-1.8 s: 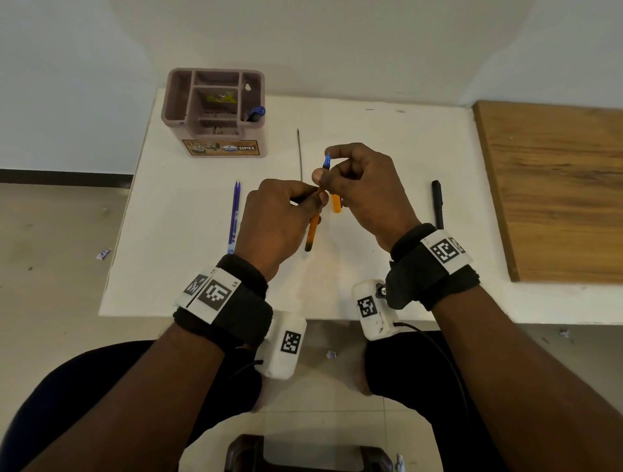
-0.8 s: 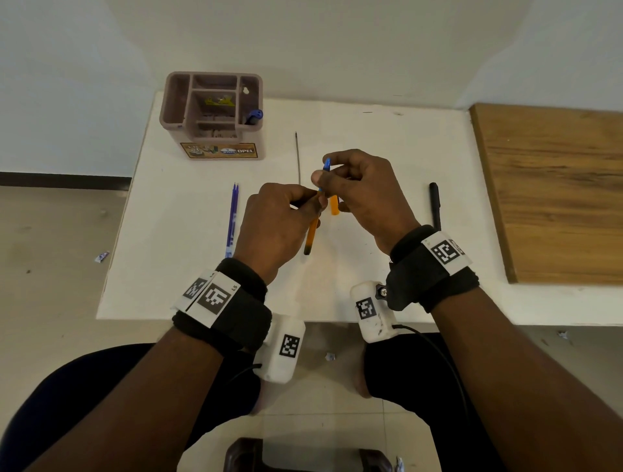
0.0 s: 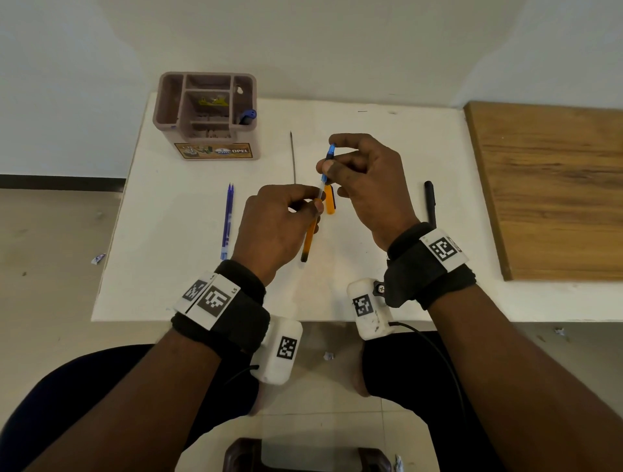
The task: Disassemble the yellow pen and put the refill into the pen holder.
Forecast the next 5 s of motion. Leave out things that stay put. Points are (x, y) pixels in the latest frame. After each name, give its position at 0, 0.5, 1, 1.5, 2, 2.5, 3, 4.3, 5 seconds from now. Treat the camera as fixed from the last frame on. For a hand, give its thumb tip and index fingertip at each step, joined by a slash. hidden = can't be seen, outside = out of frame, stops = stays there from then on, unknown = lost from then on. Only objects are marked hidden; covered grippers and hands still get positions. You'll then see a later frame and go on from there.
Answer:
yellow-orange pen (barrel): (311, 233) (305, 229) (307, 227) (300, 218) (260, 202) (254, 198) (201, 195) (279, 222) (331, 205)
blue-tipped black pen grip: (327, 164) (354, 186) (347, 213) stops
clear refill with blue tip: (321, 189) (314, 176) (314, 173) (304, 161) (310, 135) (306, 168) (302, 163) stops
blue ink refill: (230, 221) (230, 221) (230, 221) (230, 221) (230, 221) (230, 221) (230, 221) (320, 167) (365, 156)
left hand: (320, 199)/(322, 191) (311, 194)/(312, 184) (313, 191)/(313, 181) (305, 194)/(302, 188) (267, 181)/(261, 173) (260, 173)/(255, 166) (202, 172)/(199, 161) (286, 202)/(290, 192) (336, 204)/(336, 193)
right hand: (329, 160)/(335, 139) (349, 184)/(353, 168) (337, 179)/(340, 185) (305, 158)/(302, 160) (309, 124)/(306, 133) (296, 153)/(310, 153) (228, 202)/(246, 207) (334, 151)/(328, 159) (372, 148)/(371, 152)

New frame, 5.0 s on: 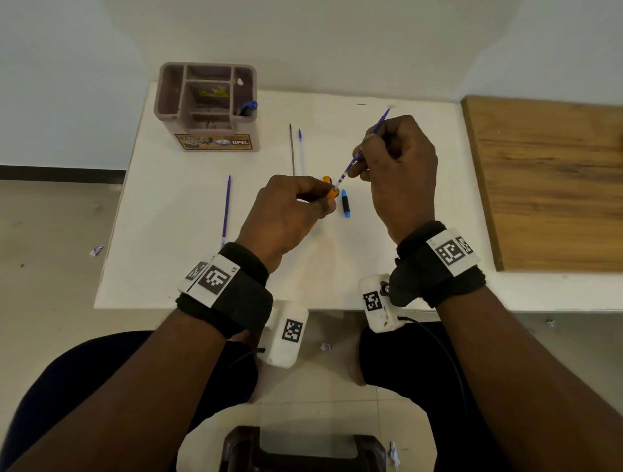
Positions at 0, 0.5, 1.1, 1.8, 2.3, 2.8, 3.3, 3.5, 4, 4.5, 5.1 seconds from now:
yellow-orange pen (barrel): (330, 196) (311, 204) (312, 206) (327, 211) (328, 211) (326, 207) (324, 201) (325, 197) (329, 192) (324, 201) (324, 200)
blue-tipped black pen grip: (346, 203) (346, 203) (344, 197) (369, 135) (371, 136) (366, 140) (347, 158) stops
blue ink refill: (363, 148) (332, 152) (328, 162) (350, 170) (351, 169) (350, 171) hidden hidden hidden hidden hidden
left hand: (335, 195)/(335, 185) (325, 180)/(324, 171) (321, 185)/(323, 171) (339, 191)/(340, 184) (339, 191)/(340, 183) (339, 190)/(339, 182) (336, 184)/(336, 175) stops
right hand: (370, 140)/(370, 144) (334, 159)/(332, 166) (340, 198)/(349, 189) (373, 138)/(378, 114) (375, 138)/(380, 114) (365, 142)/(370, 117) (342, 158)/(350, 138) (341, 161)/(343, 156) (352, 136)/(350, 156) (350, 133)/(350, 150) (357, 141)/(346, 142)

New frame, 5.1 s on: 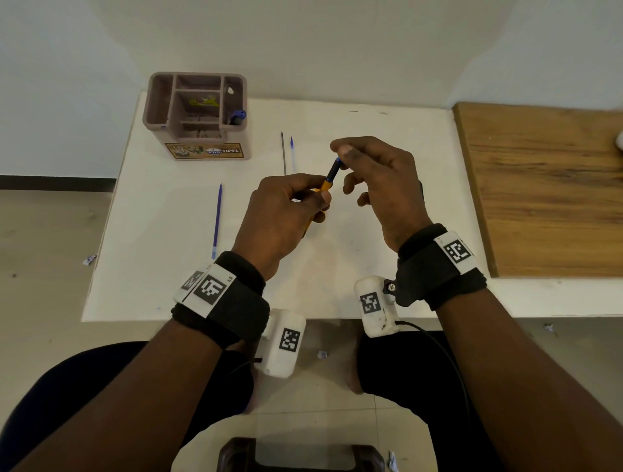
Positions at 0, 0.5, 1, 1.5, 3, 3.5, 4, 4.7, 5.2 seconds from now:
yellow-orange pen (barrel): (315, 208) (315, 208) (315, 205) (311, 208) (295, 202) (316, 194) (312, 184) (230, 36) (229, 104)
yellow-orange pen cap: (321, 203) (321, 203) (321, 203) (321, 203) (333, 147) (331, 160) (322, 154) outside (229, 84)
blue-tipped black pen grip: (334, 169) (333, 170) (332, 171) (326, 164) (304, 181) (322, 182) hidden hidden hidden
left hand: (324, 188)/(327, 180) (324, 188)/(328, 179) (321, 187)/(326, 179) (317, 181)/(329, 180) (293, 198)/(297, 193) (317, 190)/(321, 186) (311, 180)/(316, 182) (256, 161)/(246, 148) (251, 165)/(244, 155)
right hand: (347, 149)/(336, 150) (346, 151)/(337, 151) (343, 154)/(336, 149) (334, 156)/(327, 163) (342, 146)/(341, 127) (337, 160)/(334, 139) (322, 164)/(325, 136) outside (236, 86)/(226, 72)

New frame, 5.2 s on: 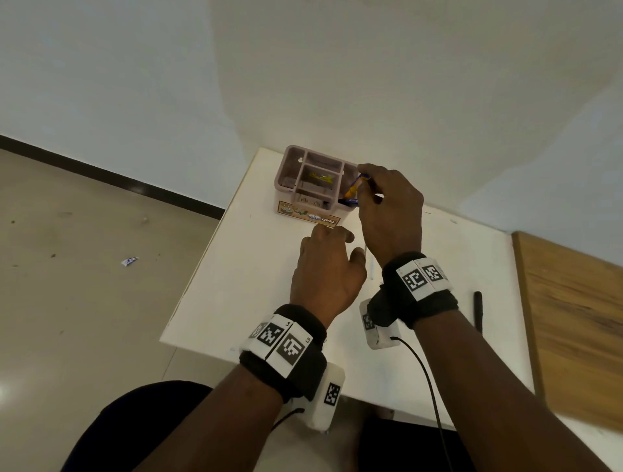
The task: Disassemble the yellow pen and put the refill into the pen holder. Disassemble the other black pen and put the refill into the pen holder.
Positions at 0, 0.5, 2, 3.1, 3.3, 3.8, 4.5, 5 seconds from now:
black pen (barrel): (478, 313) (478, 313) (442, 294) (403, 285) (389, 268) (392, 272) (402, 284) (399, 299)
black pen cap: (478, 304) (478, 304) (461, 268) (451, 259) (432, 269) (414, 297) stops
blue-tipped black pen grip: hidden hidden hidden (413, 275) (398, 255) (403, 255) (418, 265) (420, 264)
left hand: (362, 247)/(352, 234) (373, 253)/(359, 241) (437, 279)/(433, 285) (392, 281)/(407, 292) (385, 271)/(396, 270) (398, 271)/(397, 265) (416, 280)/(416, 288) (414, 277)/(415, 284)
right hand: (370, 183)/(363, 169) (366, 188)/(367, 176) (447, 288)/(461, 268) (463, 248)/(443, 249) (432, 254)/(425, 253) (413, 262)/(413, 265) (421, 257)/(416, 271) (421, 254)/(423, 249)

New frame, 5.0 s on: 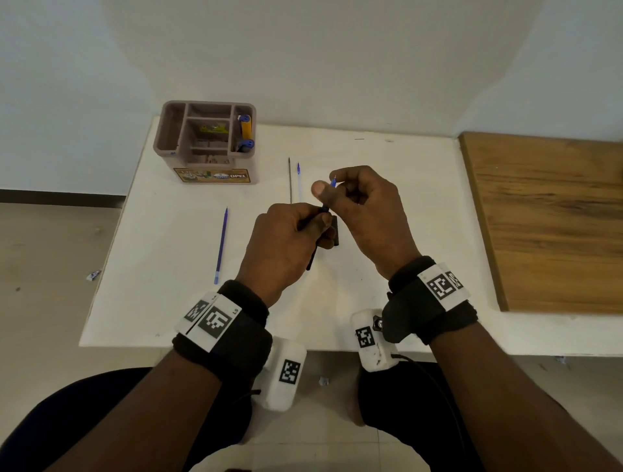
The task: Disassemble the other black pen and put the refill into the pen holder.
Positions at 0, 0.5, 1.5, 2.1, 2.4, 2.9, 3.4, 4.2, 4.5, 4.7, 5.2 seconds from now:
black pen (barrel): (316, 238) (316, 231) (314, 221) (316, 219) (321, 219) (323, 219) (321, 222) (308, 209) (308, 209) (306, 207) (314, 208)
blue-tipped black pen grip: (330, 194) (328, 192) (327, 191) (329, 192) (336, 188) (342, 182) (366, 169) (340, 209) (348, 225) (345, 228) (345, 237)
clear refill with blue tip: hidden hidden hidden hidden (327, 208) (331, 205) (332, 200) (316, 187) (315, 185) (314, 184) (324, 185)
left hand: (325, 210)/(333, 218) (323, 209)/(333, 215) (322, 208)/(329, 212) (323, 210)/(330, 212) (323, 213)/(327, 202) (324, 217)/(330, 209) (320, 221)/(327, 212) (309, 208)/(316, 197) (306, 206)/(315, 197) (305, 207)/(315, 196) (315, 209)/(320, 199)
right hand: (324, 183)/(332, 177) (327, 182)/(337, 165) (331, 188)/(334, 165) (335, 188)/(333, 166) (340, 182)/(339, 170) (347, 173)/(344, 162) (374, 161)/(373, 149) (338, 198)/(338, 194) (342, 225)/(349, 221) (342, 229)/(350, 223) (324, 190)/(320, 190)

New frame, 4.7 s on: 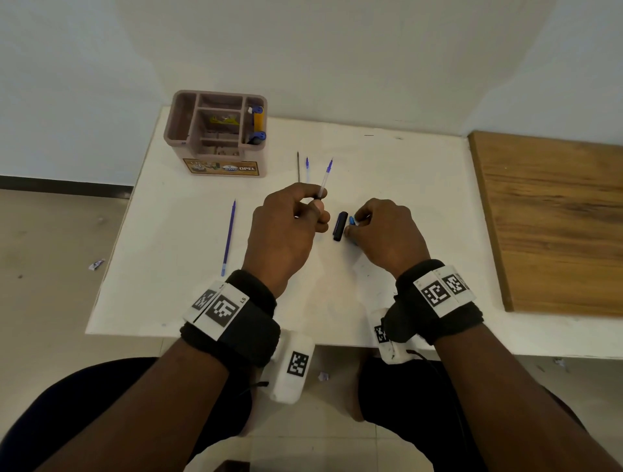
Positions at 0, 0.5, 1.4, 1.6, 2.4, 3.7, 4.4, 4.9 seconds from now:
blue ink refill: (230, 237) (230, 237) hidden hidden (225, 241) (394, 184) (354, 199) (332, 190)
black pen (barrel): (316, 201) (324, 203) (281, 202) (278, 201) (186, 191) (339, 246) (333, 218) (323, 207)
clear refill with blue tip: (325, 178) (335, 180) (320, 176) (315, 185) stops
left hand: (315, 201)/(325, 191) (325, 203)/(330, 193) (287, 205)/(286, 194) (283, 203)/(283, 192) (195, 194)/(195, 178) (353, 231)/(358, 222) (340, 213)/(342, 204) (325, 208)/(327, 199)
right hand: (350, 225)/(357, 219) (335, 184)/(330, 184) (316, 164)/(320, 174) (313, 167)/(319, 173) (227, 222)/(246, 206) (391, 184)/(391, 187) (353, 184)/(354, 198) (362, 193)/(364, 201)

